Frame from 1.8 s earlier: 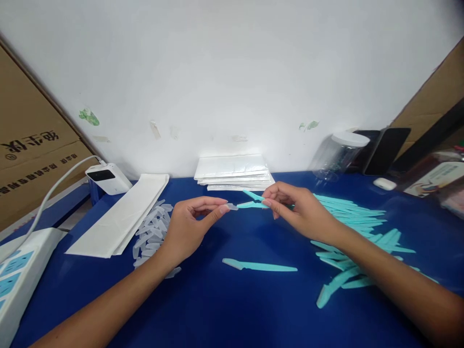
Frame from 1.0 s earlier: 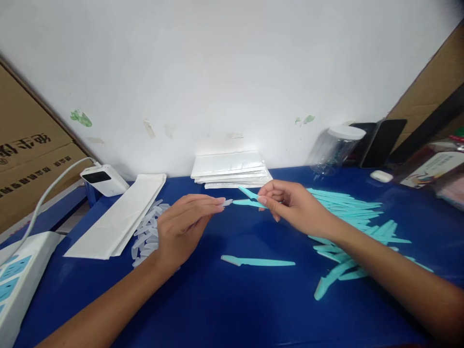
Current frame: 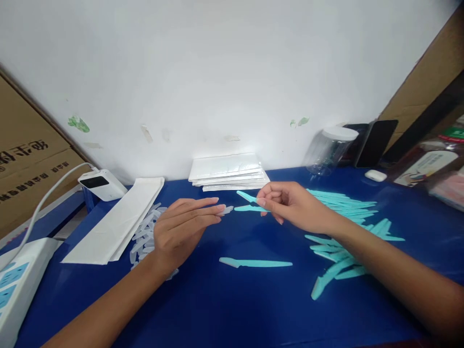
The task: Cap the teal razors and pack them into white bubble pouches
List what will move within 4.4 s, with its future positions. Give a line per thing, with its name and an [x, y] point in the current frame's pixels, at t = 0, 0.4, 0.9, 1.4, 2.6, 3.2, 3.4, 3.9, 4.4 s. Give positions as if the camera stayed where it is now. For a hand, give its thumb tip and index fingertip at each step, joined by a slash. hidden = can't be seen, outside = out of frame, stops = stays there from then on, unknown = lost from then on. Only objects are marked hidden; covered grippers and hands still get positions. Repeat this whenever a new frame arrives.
pair of teal razors: [255, 205] [253, 213] [252, 228] [256, 209] [253, 225] [254, 234] [250, 227] [254, 233] [254, 233]
clear razor cap: [228, 210] [234, 219] [240, 238] [244, 215] [243, 238] [239, 252] [234, 233] stops
clear razor cap: hidden hidden hidden hidden [225, 220] [233, 228] [230, 222] [228, 231] [228, 231]
clear razor cap: hidden hidden hidden hidden hidden hidden [193, 222] [197, 218] [206, 209]
left hand: [216, 218]/[226, 225] [222, 225]/[231, 234] [231, 240]/[236, 257] [200, 202]/[201, 197] [224, 221]/[223, 220] [232, 227]/[232, 221] [204, 206]/[205, 197] [201, 221]/[200, 222] [212, 206]/[216, 205]
right hand: [255, 206]/[260, 208] [249, 215]/[256, 216] [247, 230]/[252, 228] [251, 207]/[258, 211] [250, 224]/[252, 224] [244, 229]/[245, 233] [248, 229]/[246, 231] [295, 184]/[296, 187] [311, 196]/[315, 198]

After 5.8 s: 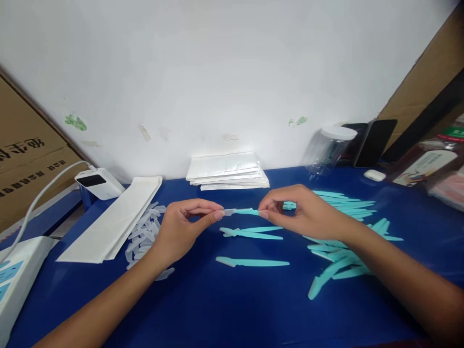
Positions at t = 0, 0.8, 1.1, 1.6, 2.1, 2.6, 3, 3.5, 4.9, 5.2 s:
teal razor: [259, 213] [254, 226] stops
pair of teal razors: hidden hidden hidden hidden [318, 194] [307, 186] [270, 196] [262, 204] [255, 211] [256, 213]
clear razor cap: [228, 212] [233, 224] [233, 224] [233, 224] [233, 224] [233, 224] [233, 224] [233, 224] hidden hidden
clear razor cap: hidden hidden hidden hidden [201, 211] [215, 209] [221, 211] [224, 213] [229, 215] [233, 222]
clear razor cap: hidden hidden hidden hidden hidden hidden hidden hidden [215, 224] [212, 211]
left hand: [225, 215]/[221, 211] [163, 221]/[159, 203] [156, 259]/[171, 209] [184, 233]/[174, 232] [204, 217]/[203, 215] [218, 214]/[220, 215] [221, 217]/[218, 221] [225, 218]/[223, 221] [216, 222]/[228, 210] [221, 215]/[213, 235]
right hand: [262, 216]/[262, 223] [253, 232]/[250, 221] [252, 226]/[250, 218] [276, 187]/[277, 192] [311, 193]/[314, 194] [299, 185]/[308, 188] [267, 195]/[270, 198] [261, 205]/[261, 208] [250, 213]/[253, 214] [257, 215]/[253, 214]

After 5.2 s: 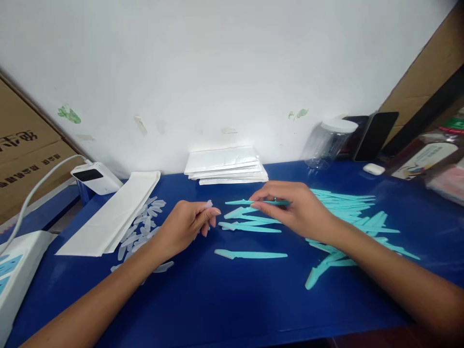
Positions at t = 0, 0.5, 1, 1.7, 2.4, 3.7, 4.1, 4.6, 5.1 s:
pair of teal razors: [254, 206] [252, 218] [252, 228] [255, 209] [254, 222] [254, 222] hidden hidden hidden
teal razor: hidden hidden hidden hidden hidden [276, 192] [254, 211] stops
clear razor cap: [231, 215] [232, 228] [235, 237] [233, 212] [224, 240] stops
clear razor cap: [210, 205] [220, 219] [226, 230] [234, 205] stops
clear razor cap: hidden hidden hidden [197, 213] [209, 218] [218, 206] [225, 214] [225, 218] [225, 213]
left hand: [219, 209]/[212, 229] [227, 228]/[201, 243] [234, 241]/[202, 254] [202, 216]/[201, 213] [213, 218]/[207, 221] [215, 208]/[217, 211] [225, 217]/[226, 223] [229, 220]/[230, 225] [227, 215]/[228, 218]
right hand: [255, 208]/[251, 207] [253, 219]/[245, 218] [250, 231]/[240, 228] [253, 208]/[246, 208] [295, 174]/[295, 177] [268, 191]/[270, 192] [252, 214]/[245, 216] [254, 217]/[247, 221] [257, 216]/[251, 221]

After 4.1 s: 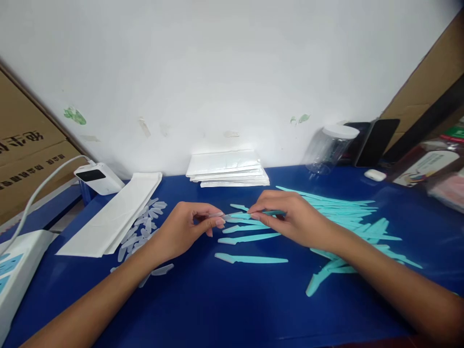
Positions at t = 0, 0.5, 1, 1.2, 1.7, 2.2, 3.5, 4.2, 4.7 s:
teal razor: hidden hidden hidden hidden hidden [299, 193] [258, 201] [258, 212] [256, 220]
clear razor cap: [225, 217] [225, 220] [226, 215] [227, 216] [233, 221] [232, 219] [232, 219] hidden hidden
clear razor cap: hidden hidden hidden hidden hidden [211, 206] [223, 205] [232, 218] [232, 220]
left hand: [226, 219]/[226, 225] [229, 223]/[230, 228] [227, 217]/[228, 220] [227, 216]/[228, 219] [231, 218]/[231, 215] [214, 197]/[216, 203] [222, 201]/[220, 208] [220, 212]/[222, 210] [192, 242]/[185, 227]
right hand: [253, 217]/[246, 218] [255, 220]/[248, 224] [257, 218]/[251, 224] [257, 219]/[251, 223] [246, 226]/[238, 226] [295, 190]/[297, 191] [262, 204]/[261, 205] [255, 218]/[254, 216] [287, 193]/[292, 192]

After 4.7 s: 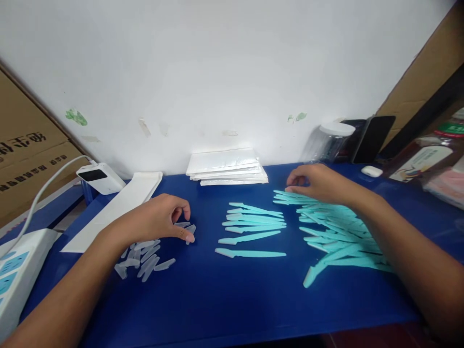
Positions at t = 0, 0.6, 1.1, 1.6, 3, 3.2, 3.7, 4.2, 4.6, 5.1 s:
small bunch of teal razors: [298, 197] [295, 197] [287, 189] [261, 204] [260, 206] [258, 211] [256, 212] [262, 204] [261, 208] [258, 215]
clear razor cap: [190, 230] [206, 227] [211, 221] [218, 217] [222, 206] [225, 209] [234, 217] [236, 204] [236, 203] [234, 217]
clear razor cap: hidden hidden hidden hidden hidden hidden hidden [197, 225] [201, 230] [222, 211]
left hand: [193, 239]/[186, 225] [206, 232]/[195, 230] [208, 229]/[199, 232] [221, 221]/[216, 226] [214, 209]/[220, 210] [215, 211]/[222, 210] [219, 224]/[233, 219] [203, 230]/[199, 224] [201, 231]/[199, 230] [219, 212]/[219, 210]
right hand: [285, 190]/[290, 190] [287, 199]/[293, 198] [279, 192]/[287, 196] [258, 210]/[262, 214] [255, 213]/[264, 223] [252, 216]/[261, 225] [249, 222]/[258, 230] [257, 210]/[268, 217] [255, 214]/[263, 220] [254, 222]/[265, 232]

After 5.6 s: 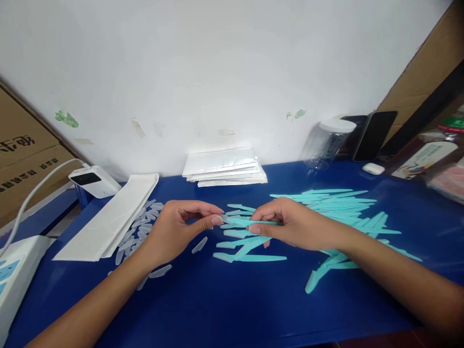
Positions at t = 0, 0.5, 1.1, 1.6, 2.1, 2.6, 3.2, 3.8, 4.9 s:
small bunch of teal razors: [255, 229] [254, 229] [258, 211] [259, 207] [259, 207] [261, 205] [258, 206] [254, 213] [247, 234]
clear razor cap: [228, 219] [228, 220] [236, 201] [239, 196] [239, 195] [243, 188] [241, 189] [232, 203] hidden
clear razor cap: [199, 246] [199, 246] [210, 225] [208, 213] [217, 213] [232, 218] [234, 219] hidden hidden
left hand: [222, 219]/[223, 215] [220, 216]/[218, 204] [218, 229]/[216, 229] [214, 204]/[215, 205] [218, 208]/[217, 200] [224, 220]/[227, 221] [226, 224]/[232, 227] [183, 192]/[180, 192] [179, 235]/[169, 236]
right hand: [249, 235]/[260, 243] [245, 233]/[253, 242] [251, 213]/[252, 221] [250, 209]/[253, 216] [252, 208]/[253, 215] [252, 201]/[258, 213] [251, 201]/[255, 213] [248, 213]/[242, 213] [298, 172]/[301, 168]

